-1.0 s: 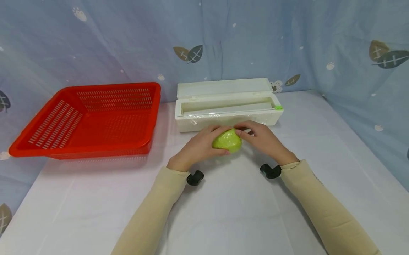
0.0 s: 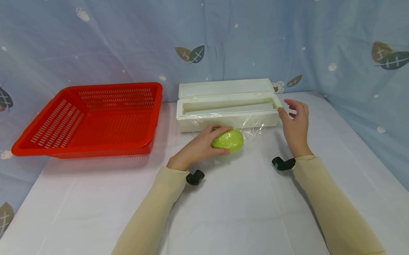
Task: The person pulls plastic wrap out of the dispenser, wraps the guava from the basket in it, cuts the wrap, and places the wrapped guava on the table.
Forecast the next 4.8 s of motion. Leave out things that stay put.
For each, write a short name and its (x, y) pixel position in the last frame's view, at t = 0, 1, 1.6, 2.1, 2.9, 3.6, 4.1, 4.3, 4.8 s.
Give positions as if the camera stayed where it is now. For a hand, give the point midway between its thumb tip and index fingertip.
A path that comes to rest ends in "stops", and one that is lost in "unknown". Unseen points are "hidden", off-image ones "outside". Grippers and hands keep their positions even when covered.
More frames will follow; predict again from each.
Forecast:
small green cutter slider: (280, 108) (278, 109) (277, 108) (273, 109) (273, 109) (270, 109) (267, 109) stops
right hand: (283, 103) (278, 108) (277, 108) (276, 108) (275, 111) (272, 112) (269, 112) stops

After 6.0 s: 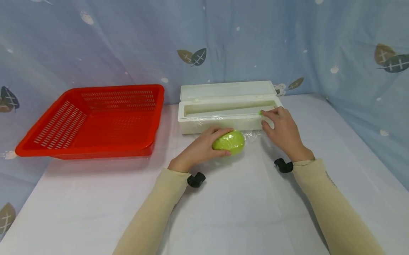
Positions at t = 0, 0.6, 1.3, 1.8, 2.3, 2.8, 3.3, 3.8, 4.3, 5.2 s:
small green cutter slider: (262, 113) (261, 113) (259, 113) (257, 113) (255, 113) (252, 113) (249, 113) (247, 113) (245, 114) (243, 114)
right hand: (263, 117) (262, 115) (260, 114) (257, 114) (255, 115) (252, 116) (249, 118) (248, 118) (246, 119) (243, 119)

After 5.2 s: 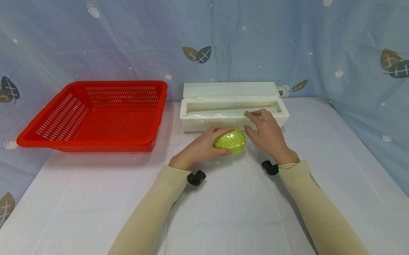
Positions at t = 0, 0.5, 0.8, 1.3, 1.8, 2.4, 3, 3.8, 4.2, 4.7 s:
small green cutter slider: (247, 113) (245, 114) (244, 113) (241, 114) (241, 114) (238, 115) (238, 114) (235, 114) stops
right hand: (246, 119) (245, 119) (244, 119) (241, 120) (242, 120) (238, 121) (238, 120) unknown

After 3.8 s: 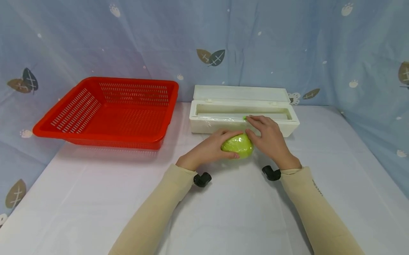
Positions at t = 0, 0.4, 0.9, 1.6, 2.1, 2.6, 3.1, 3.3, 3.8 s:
small green cutter slider: (246, 118) (244, 117) (242, 117) (240, 117) (238, 117) (237, 117) (235, 117) stops

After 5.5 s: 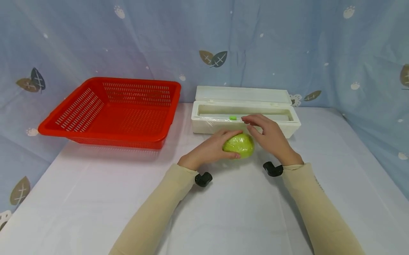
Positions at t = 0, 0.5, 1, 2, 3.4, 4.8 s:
left hand: (241, 145) (241, 145) (239, 144) (227, 129) (238, 117) (235, 119)
right hand: (243, 123) (234, 135) (233, 142) (234, 144) (234, 141) (233, 140)

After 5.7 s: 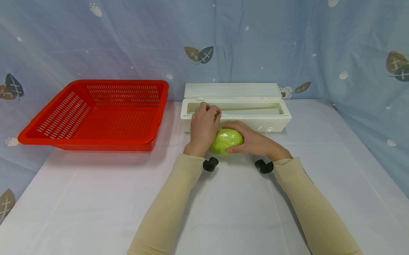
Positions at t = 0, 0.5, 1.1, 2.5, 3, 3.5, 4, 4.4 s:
small green cutter slider: (217, 115) (215, 115) (210, 114) (198, 114) (194, 114) (189, 114) (185, 114) (182, 114)
left hand: (219, 114) (216, 114) (210, 114) (198, 114) (195, 114) (192, 113) (188, 112) (185, 111)

